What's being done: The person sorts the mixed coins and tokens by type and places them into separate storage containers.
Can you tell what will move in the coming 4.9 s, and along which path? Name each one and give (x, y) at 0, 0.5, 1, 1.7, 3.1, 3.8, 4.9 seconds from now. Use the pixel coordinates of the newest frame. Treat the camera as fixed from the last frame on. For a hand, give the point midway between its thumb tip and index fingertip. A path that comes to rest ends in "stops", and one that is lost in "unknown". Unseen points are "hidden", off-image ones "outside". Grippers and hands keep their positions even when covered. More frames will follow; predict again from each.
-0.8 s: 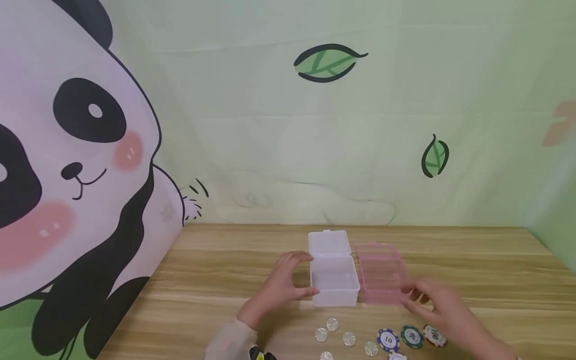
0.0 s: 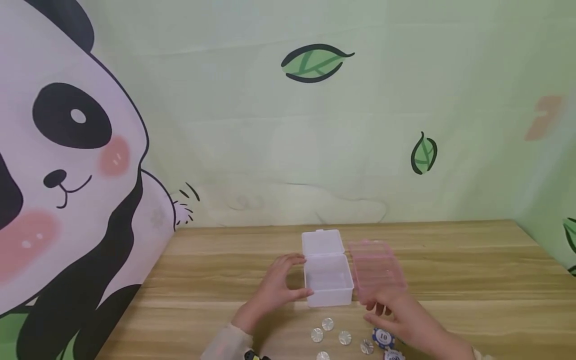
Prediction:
silver coin: (345, 338) (345, 338) (345, 338) (344, 337) (339, 288) (325, 279) hidden
right hand: (355, 302) (346, 310) (337, 322) (338, 325) (335, 280) (320, 271) (313, 277)

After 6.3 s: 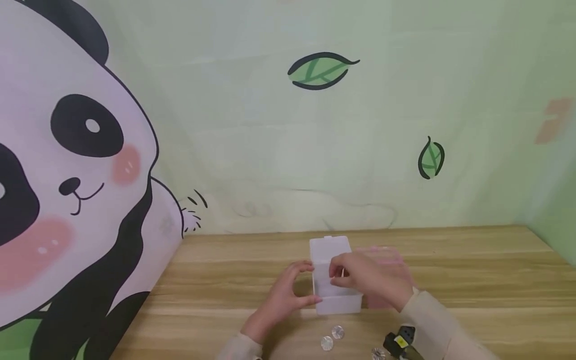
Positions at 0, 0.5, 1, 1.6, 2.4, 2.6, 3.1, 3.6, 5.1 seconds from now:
silver coin: (379, 354) (379, 354) (379, 354) (379, 354) (379, 354) (374, 353) (371, 346) (367, 340) (321, 292)
right hand: (325, 275) (340, 284) (355, 309) (363, 336) (366, 340) (366, 338) (367, 338) (361, 325) (316, 281)

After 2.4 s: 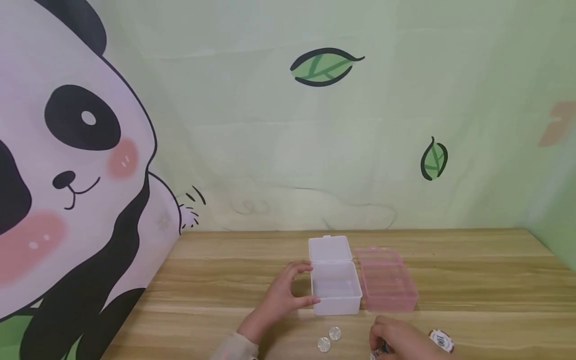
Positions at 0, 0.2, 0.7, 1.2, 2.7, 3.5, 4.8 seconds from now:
silver coin: (373, 356) (374, 356) (371, 349) (367, 342) (320, 292) hidden (323, 295)
right hand: (365, 342) (365, 340) (367, 341) (361, 328) (316, 281) (317, 284) (322, 277)

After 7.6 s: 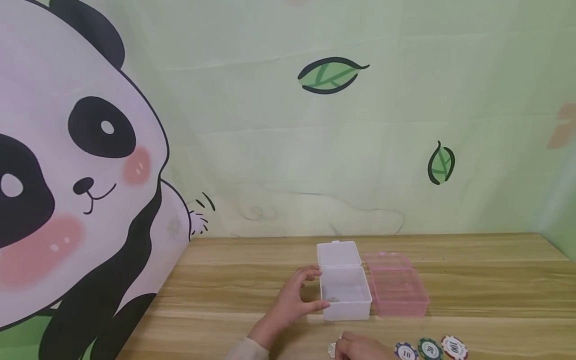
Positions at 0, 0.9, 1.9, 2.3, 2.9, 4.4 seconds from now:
silver coin: hidden hidden (344, 323) (337, 295) (333, 294) hidden
right hand: (331, 353) (330, 356) (333, 309) (329, 285) stops

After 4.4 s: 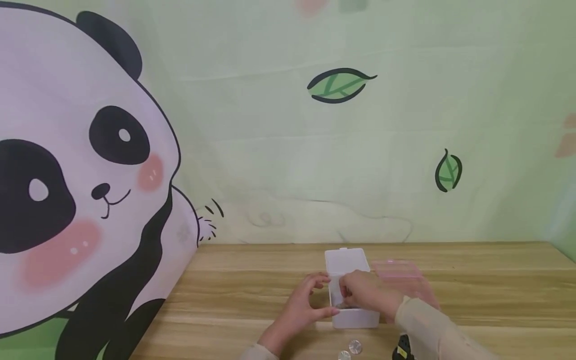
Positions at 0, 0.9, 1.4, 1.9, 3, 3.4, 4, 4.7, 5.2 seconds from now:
right hand: (338, 291) (340, 286) (341, 293) (341, 307) (345, 331) (346, 331) stops

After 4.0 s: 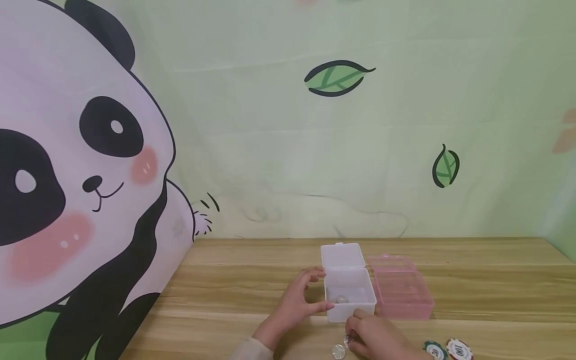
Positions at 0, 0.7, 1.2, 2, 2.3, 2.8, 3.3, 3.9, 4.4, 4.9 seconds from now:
silver coin: (348, 341) (349, 344) (351, 344) (349, 346) (348, 337) (351, 328) (349, 315) (342, 293) (339, 291) (340, 297)
right hand: (340, 330) (342, 331) (342, 330) (340, 331) (339, 325) (342, 315) (342, 302) (337, 282) (335, 279) (335, 284)

